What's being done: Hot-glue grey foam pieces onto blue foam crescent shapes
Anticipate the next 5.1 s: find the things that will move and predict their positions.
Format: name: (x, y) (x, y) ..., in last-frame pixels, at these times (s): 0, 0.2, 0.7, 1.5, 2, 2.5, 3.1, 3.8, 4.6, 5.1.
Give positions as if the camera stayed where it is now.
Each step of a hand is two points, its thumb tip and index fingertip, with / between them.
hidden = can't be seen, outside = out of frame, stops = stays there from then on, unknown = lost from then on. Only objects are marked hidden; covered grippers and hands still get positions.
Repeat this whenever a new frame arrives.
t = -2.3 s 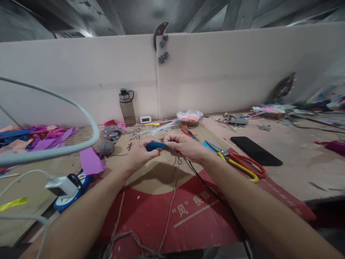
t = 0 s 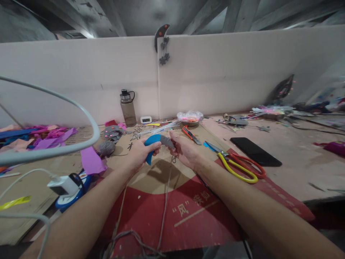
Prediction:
blue crescent partly covered in grey: (159, 138) (161, 140) (161, 140) (167, 135) (155, 141) (153, 139) (155, 139) (156, 140) (144, 133) (140, 132)
blue hot glue gun: (175, 140) (175, 140) (175, 140) (175, 140) hidden hidden hidden hidden (176, 143) (179, 130)
grey yarn strand: (167, 191) (167, 192) (165, 195) (173, 193) (170, 193) (169, 193) (170, 194) (171, 193) (160, 195) (160, 195)
left hand: (162, 142)/(159, 146) (164, 146)/(160, 150) (164, 149)/(160, 149) (167, 144)/(167, 151) (161, 142)/(159, 144) (159, 139)/(156, 140) (159, 140)/(159, 141) (160, 143)/(161, 143) (145, 132)/(145, 133) (143, 132)/(142, 133)
right hand: (169, 131)/(169, 142) (166, 137)/(166, 145) (167, 136)/(172, 143) (173, 132)/(175, 137) (162, 154)/(161, 151) (165, 150)/(160, 148) (164, 146)/(163, 147) (164, 145)/(164, 145) (175, 148)/(182, 152) (182, 141)/(181, 139)

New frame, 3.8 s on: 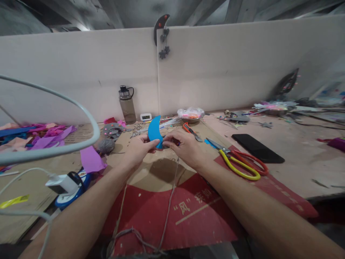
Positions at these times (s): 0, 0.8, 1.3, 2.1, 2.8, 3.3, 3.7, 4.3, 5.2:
blue crescent partly covered in grey: (156, 137) (143, 130) (139, 130) (135, 130) (138, 131) (140, 131) (140, 131) (142, 132) (145, 133)
blue hot glue gun: hidden (176, 140) (180, 127) (172, 129) (168, 132) (169, 131) (170, 129) (172, 129) (179, 126)
grey yarn strand: (172, 191) (161, 193) stops
left hand: (161, 140)/(162, 140) (145, 129)/(145, 130) (143, 129)/(142, 130) (140, 130)/(138, 131) (141, 130)/(140, 131) (143, 131)/(142, 133) (144, 131)/(143, 133) (146, 132)/(145, 133) (148, 132)/(147, 133)
right hand: (165, 142)/(165, 143) (175, 146)/(182, 149) (183, 138)/(182, 136) (169, 136)/(167, 138) (166, 140)/(165, 135) (167, 139)/(165, 135) (167, 138)/(166, 135) (168, 138)/(169, 136) (174, 130)/(173, 133)

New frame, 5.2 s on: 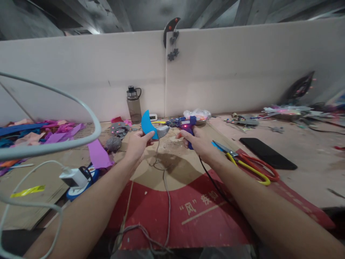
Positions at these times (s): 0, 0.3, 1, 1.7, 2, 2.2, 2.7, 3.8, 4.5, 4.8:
blue crescent partly covered in grey: (153, 132) (152, 131) (152, 131) (161, 137) (163, 138) (164, 138) (167, 139) (168, 142) (168, 140) (172, 135)
blue hot glue gun: (187, 127) (184, 135) (187, 142) hidden hidden hidden hidden hidden hidden hidden
grey yarn strand: (168, 191) (168, 191) (170, 192) (178, 193) (179, 194) (179, 195) (182, 192) (185, 192) (182, 188) (181, 189)
left hand: (156, 131)/(154, 132) (156, 130)/(154, 131) (153, 130)/(152, 133) (166, 138)/(165, 139) (167, 139)/(167, 140) (169, 140)/(168, 140) (171, 141)/(170, 143) (173, 149)/(173, 143) (171, 142)/(170, 140) (159, 131)/(164, 145)
right hand: (182, 130)/(181, 133) (182, 137)/(186, 144) (162, 146)/(163, 144) (170, 136)/(169, 138) (171, 137)/(171, 139) (171, 136)/(173, 140) (173, 137)/(176, 142) (174, 141)/(177, 146) (174, 142)/(170, 138) (174, 136)/(177, 138)

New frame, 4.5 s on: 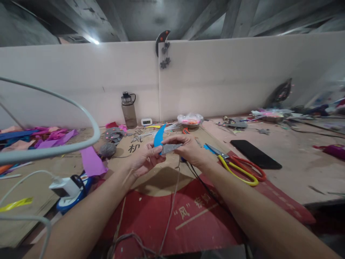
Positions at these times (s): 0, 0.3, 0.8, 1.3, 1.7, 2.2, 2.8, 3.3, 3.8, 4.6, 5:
left hand: (164, 148)/(163, 145) (153, 137)/(159, 151) (162, 147)/(161, 149) (153, 137)/(160, 145) (151, 136)/(150, 142) (155, 140)/(153, 140) (145, 135)/(145, 142) (148, 138)/(148, 142) (148, 141)/(146, 143) (165, 146)/(165, 143) (166, 142)/(165, 142)
right hand: (167, 147)/(163, 144) (168, 141)/(170, 144) (165, 145)/(168, 149) (164, 145)/(169, 149) (165, 142)/(171, 146) (167, 140)/(174, 145) (165, 141)/(171, 147) (165, 140)/(172, 146) (166, 139)/(172, 144) (167, 139)/(171, 145) (166, 140)/(168, 147)

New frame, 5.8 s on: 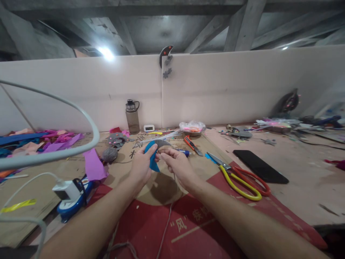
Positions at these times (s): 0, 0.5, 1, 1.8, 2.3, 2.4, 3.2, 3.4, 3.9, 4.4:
blue crescent partly covered in grey: (154, 145) (142, 139) (118, 139) (159, 149) (158, 149) (159, 150) (159, 148) (158, 145) (145, 141) (144, 139)
grey yarn strand: (171, 205) (165, 202) (163, 198) (158, 207) stops
left hand: (158, 145)/(156, 147) (146, 140)/(145, 141) (124, 135)/(122, 135) (163, 151)/(163, 154) (162, 151)/(162, 155) (162, 151)/(163, 155) (162, 152)/(162, 154) (160, 149)/(160, 150) (149, 144)/(146, 147) (147, 142)/(145, 145)
right hand: (160, 154)/(159, 154) (156, 168)/(155, 174) (170, 146)/(167, 152) (168, 150)/(165, 151) (169, 146)/(166, 152) (168, 149)/(167, 153) (169, 147)/(170, 151) (163, 151)/(162, 146) (160, 164)/(160, 170) (178, 160)/(184, 162)

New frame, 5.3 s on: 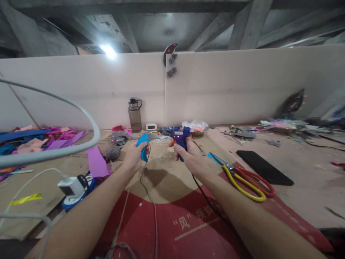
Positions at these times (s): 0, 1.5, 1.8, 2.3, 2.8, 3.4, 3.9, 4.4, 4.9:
blue hot glue gun: (180, 135) (172, 141) (174, 140) (172, 141) (175, 139) (177, 138) (173, 141) (171, 142) (174, 140)
left hand: (149, 143)/(146, 144) (151, 143)/(151, 146) (151, 143)/(152, 147) (151, 143)/(151, 147) (153, 143)/(152, 148) (153, 144)/(153, 148) (151, 144)/(151, 147) (149, 142)/(149, 145) (151, 144)/(151, 147)
right hand: (177, 144)/(174, 141) (171, 151)/(168, 140) (173, 150)/(170, 141) (172, 151)/(168, 141) (173, 149)/(171, 141) (174, 147)/(171, 141) (172, 151)/(169, 141) stops

